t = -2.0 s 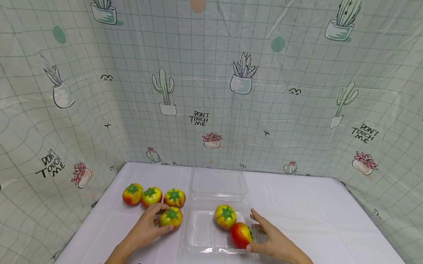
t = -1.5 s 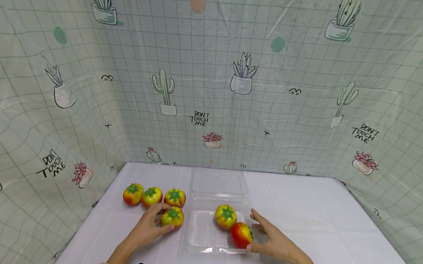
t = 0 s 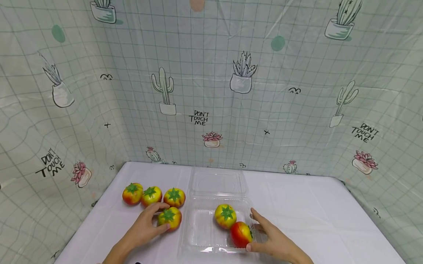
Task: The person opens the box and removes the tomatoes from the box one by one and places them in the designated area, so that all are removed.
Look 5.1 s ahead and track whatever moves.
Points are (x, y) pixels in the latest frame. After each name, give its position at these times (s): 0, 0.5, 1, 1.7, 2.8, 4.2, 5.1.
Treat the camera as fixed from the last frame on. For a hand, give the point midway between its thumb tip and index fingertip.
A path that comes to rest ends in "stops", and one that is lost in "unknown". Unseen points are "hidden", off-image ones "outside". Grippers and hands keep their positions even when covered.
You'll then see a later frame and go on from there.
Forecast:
left hand: (174, 214) (177, 212) (190, 212) (211, 215) (230, 212) (230, 217) (229, 216)

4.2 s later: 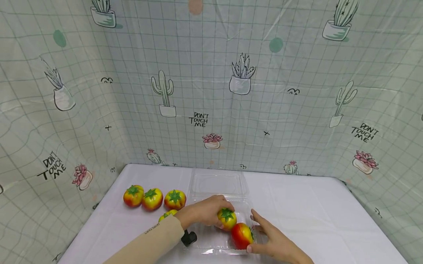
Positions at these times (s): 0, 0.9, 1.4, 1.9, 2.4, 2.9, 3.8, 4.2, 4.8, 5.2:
yellow-red tomato: (226, 219) (224, 218) (224, 214) (221, 211) (212, 214) (201, 213) (187, 214) (176, 211) (158, 204) (151, 205)
left hand: (231, 218) (230, 217) (229, 213) (226, 210) (218, 213) (207, 212) (193, 213) (183, 210) (164, 202) (157, 203)

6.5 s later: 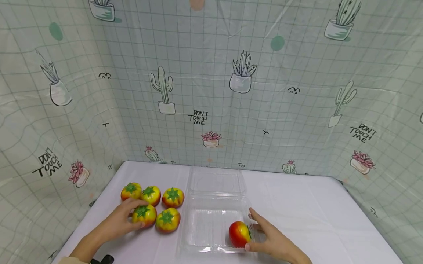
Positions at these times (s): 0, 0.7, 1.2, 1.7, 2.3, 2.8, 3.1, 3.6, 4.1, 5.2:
left hand: (151, 212) (153, 212) (152, 212) (151, 212) (152, 210) (157, 209) (160, 209) (170, 212) (182, 215) (209, 218)

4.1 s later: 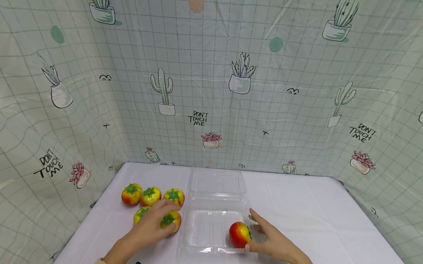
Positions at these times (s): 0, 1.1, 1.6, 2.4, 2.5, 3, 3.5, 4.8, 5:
left hand: (182, 216) (209, 218) (221, 221) (239, 224) (240, 225) (244, 225) (245, 227) (239, 228) (239, 228)

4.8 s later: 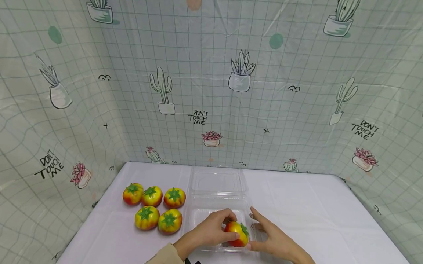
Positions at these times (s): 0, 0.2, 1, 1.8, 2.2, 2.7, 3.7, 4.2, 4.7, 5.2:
yellow-red tomato: (237, 235) (236, 234) (230, 230) (230, 232) (231, 232) (228, 231) (204, 218) (187, 210) (170, 205) (149, 201)
left hand: (240, 227) (240, 227) (235, 226) (236, 228) (237, 228) (235, 226) (211, 216) (194, 208) (176, 203) (156, 199)

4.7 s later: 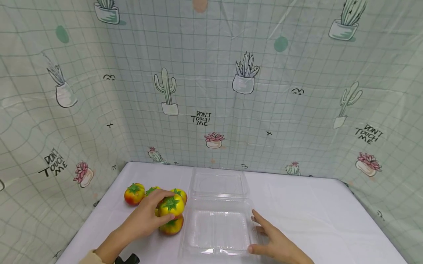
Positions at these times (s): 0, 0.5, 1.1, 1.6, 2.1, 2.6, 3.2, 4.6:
yellow-red tomato: (172, 206) (151, 202) (134, 199) (128, 203) (126, 207) (126, 211) (125, 214) (126, 214)
left hand: (178, 204) (158, 199) (141, 196) (134, 199) (133, 203) (134, 207) stops

